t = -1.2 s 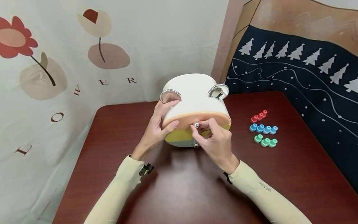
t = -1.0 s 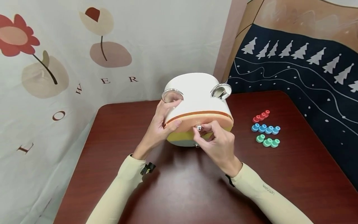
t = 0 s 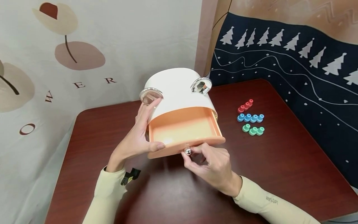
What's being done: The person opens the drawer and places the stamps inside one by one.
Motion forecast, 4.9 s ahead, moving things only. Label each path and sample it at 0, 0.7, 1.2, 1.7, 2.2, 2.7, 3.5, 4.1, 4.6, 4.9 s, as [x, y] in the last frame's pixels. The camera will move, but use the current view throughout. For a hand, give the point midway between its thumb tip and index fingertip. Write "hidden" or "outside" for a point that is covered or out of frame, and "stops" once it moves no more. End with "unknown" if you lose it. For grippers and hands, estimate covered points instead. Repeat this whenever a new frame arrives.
green stamp: [246, 128] [246, 128] [246, 128] [246, 128] [246, 128] [246, 128] [246, 128] [244, 128] [240, 128] [235, 122]
right hand: [184, 154] [193, 157] [217, 149] [221, 145] [225, 139] [229, 131] [241, 125] [243, 128] [240, 129] [237, 122]

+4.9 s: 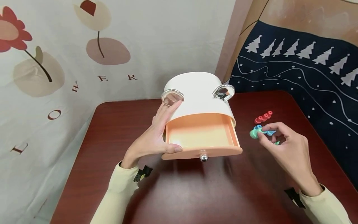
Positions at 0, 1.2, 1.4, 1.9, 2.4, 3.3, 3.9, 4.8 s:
green stamp: [255, 133] [193, 132] [188, 134] stops
green stamp: hidden hidden hidden hidden hidden hidden [270, 143] [260, 138]
right hand: [257, 133] [191, 134] [185, 135] [185, 134] [215, 123] [263, 137] [269, 142] [263, 139]

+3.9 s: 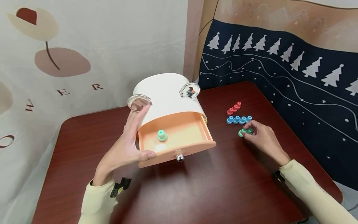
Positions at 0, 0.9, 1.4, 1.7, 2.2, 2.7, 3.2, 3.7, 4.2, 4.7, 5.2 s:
green stamp: [242, 133] [230, 129] [203, 124] [187, 126] [175, 131] stops
right hand: [240, 132] [231, 129] [203, 124] [185, 127] [172, 132] [171, 131] [203, 118] [237, 122] [247, 129] [246, 133] [244, 136]

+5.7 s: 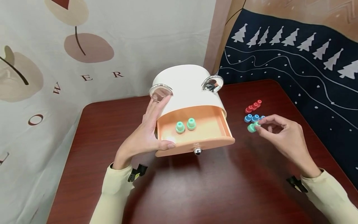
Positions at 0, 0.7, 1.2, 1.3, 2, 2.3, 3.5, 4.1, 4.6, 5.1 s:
peach drawer with silver knob: [195, 132] [195, 132] [195, 132] [195, 132] [195, 132] [195, 132] [194, 128] [192, 119] [191, 115] [191, 115]
green stamp: [253, 127] [237, 118] [217, 117] [213, 118] [205, 120] [204, 117] [204, 117] hidden hidden hidden
left hand: [168, 118] [168, 118] [168, 118] [168, 118] [168, 118] [168, 118] [168, 112] [167, 107] [168, 106] [170, 108]
right hand: [254, 127] [239, 115] [217, 116] [212, 117] [204, 119] [218, 123] [193, 144] [190, 130] [190, 124] [190, 134]

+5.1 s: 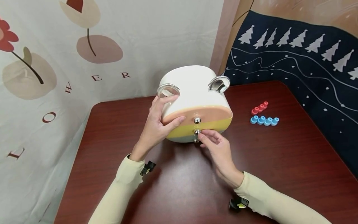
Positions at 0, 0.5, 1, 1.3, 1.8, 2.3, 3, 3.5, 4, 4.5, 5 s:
yellow drawer with silver knob: [197, 129] [197, 128] [196, 130] [196, 132] [199, 140] [202, 146] stops
right hand: [195, 134] [189, 132] [190, 139] [191, 145] [195, 162] [199, 173] [237, 161] [249, 128] [252, 118] [249, 119] [250, 124]

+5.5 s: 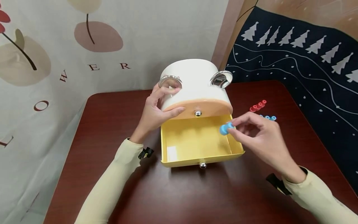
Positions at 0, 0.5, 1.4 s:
blue stamp: [226, 129] [187, 139] [169, 142]
right hand: [227, 128] [188, 141] [167, 143]

